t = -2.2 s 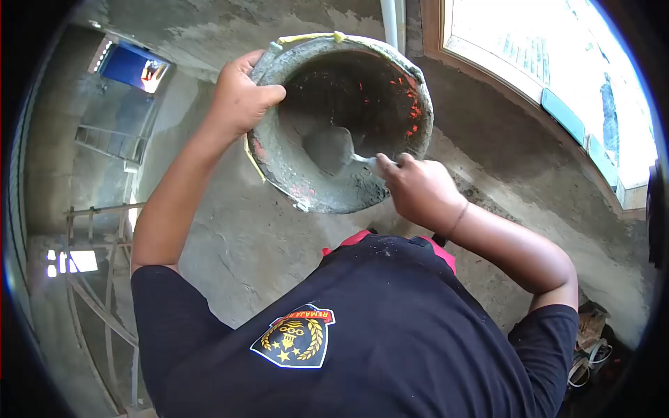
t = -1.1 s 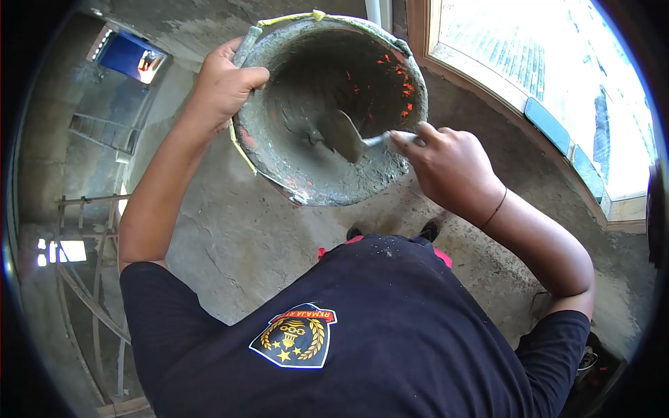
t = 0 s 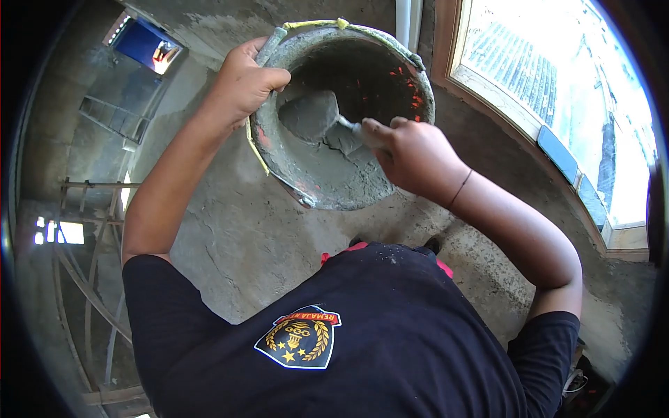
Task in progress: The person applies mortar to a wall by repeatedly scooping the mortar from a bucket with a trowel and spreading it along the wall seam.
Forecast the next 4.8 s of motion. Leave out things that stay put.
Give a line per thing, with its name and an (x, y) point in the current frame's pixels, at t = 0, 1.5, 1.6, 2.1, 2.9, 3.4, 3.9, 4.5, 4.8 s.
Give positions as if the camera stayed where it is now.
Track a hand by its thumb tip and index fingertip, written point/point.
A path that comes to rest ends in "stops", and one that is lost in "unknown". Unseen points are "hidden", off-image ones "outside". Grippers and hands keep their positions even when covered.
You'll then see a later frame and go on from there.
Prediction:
mortar bucket with yellow handle: (342, 117) (333, 108) (334, 110) (337, 103) (343, 106) (338, 106) (334, 100) (348, 106) (360, 120)
pointed metal trowel: (327, 119) (354, 121) (359, 126) (357, 98) (375, 105) (370, 88) (377, 113) (385, 101) (415, 131)
left hand: (282, 78)/(291, 60) (273, 78)/(275, 62) (274, 82)/(276, 67) (277, 76)/(278, 64) (286, 77)/(290, 64) (284, 74)/(293, 58) (288, 74)/(290, 65) (305, 80)/(312, 68) (321, 90)/(329, 77)
right hand: (387, 151)/(376, 126) (399, 157)/(391, 133) (403, 161)/(395, 137) (405, 140)/(397, 117) (413, 146)/(409, 119) (415, 133)/(411, 108) (415, 140)/(408, 119) (433, 129)/(422, 113) (465, 158)/(450, 140)

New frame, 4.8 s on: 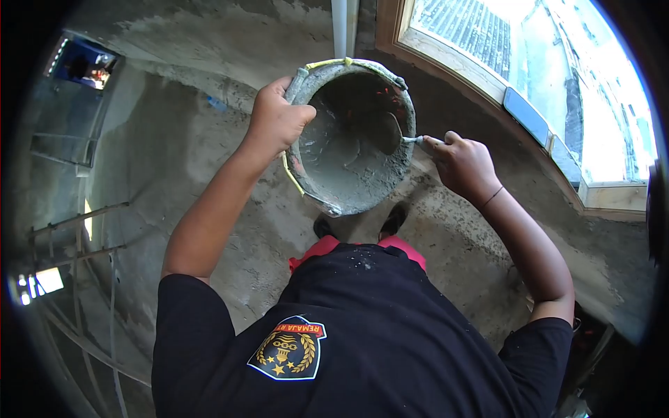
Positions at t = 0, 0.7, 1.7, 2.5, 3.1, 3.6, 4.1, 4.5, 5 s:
mortar bucket with yellow handle: (349, 137) (331, 146) (332, 163) (328, 148) (321, 150) (321, 151) (323, 155) stops
pointed metal trowel: (395, 136) (387, 172) (383, 194) (420, 151) (416, 146) (409, 150) (404, 143) (413, 151) (416, 151)
left hand: (308, 111)/(314, 96) (295, 139)/(293, 135) (308, 162)/(307, 157) (300, 153)/(296, 146) (297, 156)/(296, 149) (298, 159)/(297, 152) (300, 163)/(298, 156) stops
right hand: (442, 158)/(428, 142) (413, 208)/(419, 197) (390, 226)/(403, 222) (425, 173)/(434, 174) (416, 167)/(424, 165) (416, 168)/(422, 166) (405, 161)/(414, 164) (416, 168)/(419, 165) (413, 166)/(424, 172)

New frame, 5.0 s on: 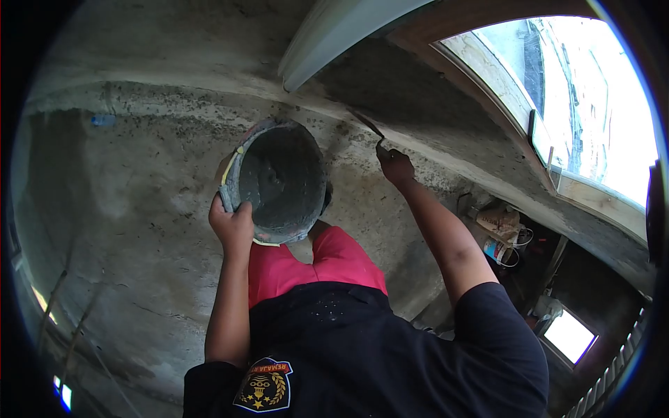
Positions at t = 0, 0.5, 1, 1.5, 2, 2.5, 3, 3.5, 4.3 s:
mortar bucket with yellow handle: (274, 182) (273, 186) (286, 190) (288, 194) (285, 194) (290, 191) (335, 208) (395, 225) (406, 225)
pointed metal trowel: (373, 129) (376, 129) (384, 139) (349, 121) (365, 115) (377, 126) (402, 203) (397, 212) (392, 222)
left hand: (243, 201)/(237, 187) (243, 203)/(237, 188) (251, 199)/(248, 184) (251, 206)/(249, 192) (248, 206)/(244, 191) (251, 200)/(249, 185) (300, 196)/(303, 172) (373, 203)/(384, 184) (379, 202)/(382, 191)
right hand: (374, 151)/(385, 152) (377, 148)/(379, 142) (380, 155)/(387, 162) (355, 144)/(368, 142) (371, 135)/(381, 136) (380, 140)/(385, 143) (410, 244)/(418, 234) (419, 241)/(427, 232) (409, 260)/(415, 249)

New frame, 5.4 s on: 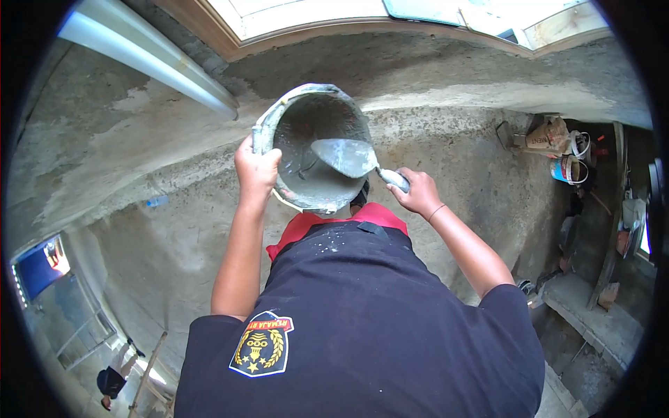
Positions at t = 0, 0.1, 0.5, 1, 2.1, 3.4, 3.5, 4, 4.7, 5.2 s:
mortar bucket with yellow handle: (314, 148) (313, 151) (310, 153) (300, 162) (246, 181) (253, 184) (254, 183) (262, 182) stops
pointed metal trowel: (359, 162) (361, 161) (359, 163) (349, 159) (317, 99) (338, 112) (330, 114) (327, 118) (335, 105) (335, 109)
left hand: (276, 152)/(274, 140) (275, 153)/(273, 141) (270, 159)/(268, 147) (264, 173)/(260, 168) (220, 200)/(217, 189) (225, 200)/(221, 186) (226, 199)/(223, 185) (230, 197)/(227, 183) stops
right hand: (390, 187)/(397, 177) (390, 188)/(397, 178) (390, 187)/(397, 177) (377, 186)/(385, 173) (333, 117)/(343, 112) (343, 129)/(356, 127) (340, 131)/(353, 128) (335, 133)/(347, 130) (342, 121)/(352, 119) (341, 124)/(349, 122)

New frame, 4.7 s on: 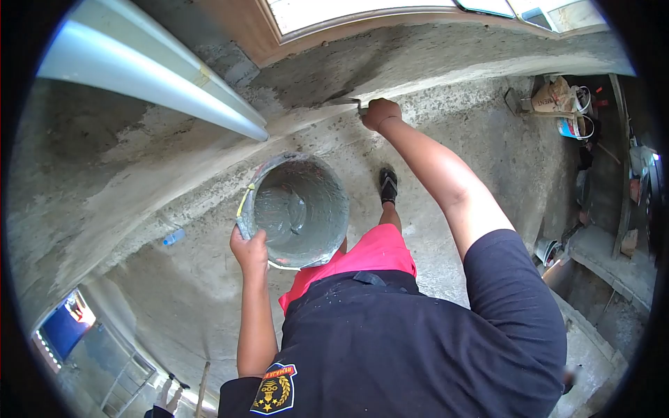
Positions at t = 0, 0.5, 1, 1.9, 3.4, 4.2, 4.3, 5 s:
mortar bucket with yellow handle: (294, 210) (289, 211) (291, 210) (314, 207) (320, 209) (307, 207) stops
pointed metal trowel: (348, 101) (349, 106) (369, 116) (333, 187) (364, 195) (375, 124) (371, 118) (357, 97)
left hand: (260, 232)/(254, 217) (258, 233)/(253, 219) (259, 226)/(256, 216) (282, 215)/(278, 205) (282, 221)/(277, 211) (280, 235)/(272, 226) (280, 234)/(272, 224) (287, 232)/(280, 222)
right hand: (360, 118)/(370, 114) (359, 121)/(367, 117) (382, 139)/(395, 135) (378, 186)/(372, 176) (409, 203)/(410, 190) (408, 148)/(413, 138) (401, 141)/(408, 131) (378, 117)/(389, 108)

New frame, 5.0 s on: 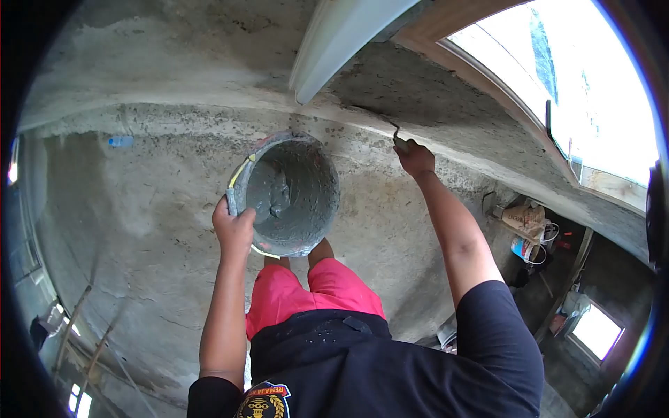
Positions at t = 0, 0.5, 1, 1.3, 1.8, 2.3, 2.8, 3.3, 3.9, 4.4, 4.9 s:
mortar bucket with yellow handle: (284, 194) (282, 197) (279, 199) (278, 200) (278, 201) (277, 201) (275, 201) (274, 202) (257, 213) (250, 220) (245, 222)
pointed metal trowel: (386, 120) (376, 118) (381, 118) (372, 122) (364, 120) (370, 119) (376, 115) (379, 115) (338, 220) (292, 203) (279, 219)
left hand: (249, 209)/(246, 194) (249, 209)/(246, 198) (247, 213)/(244, 199) (248, 213)/(245, 200) (248, 214)/(245, 202) (248, 214)/(245, 200) (246, 214)/(243, 200) (246, 214)/(242, 202) (225, 213)/(224, 200) (215, 211)/(215, 193) (205, 213)/(208, 196)
right hand: (392, 150)/(405, 149) (384, 146)/(394, 144) (388, 144)/(400, 144) (383, 147)/(390, 144) (373, 144)/(389, 141) (381, 145)/(388, 140) (384, 141)/(388, 136) (385, 140)/(394, 138) (364, 254)/(378, 237) (328, 223)/(332, 206) (315, 241)/(321, 226)

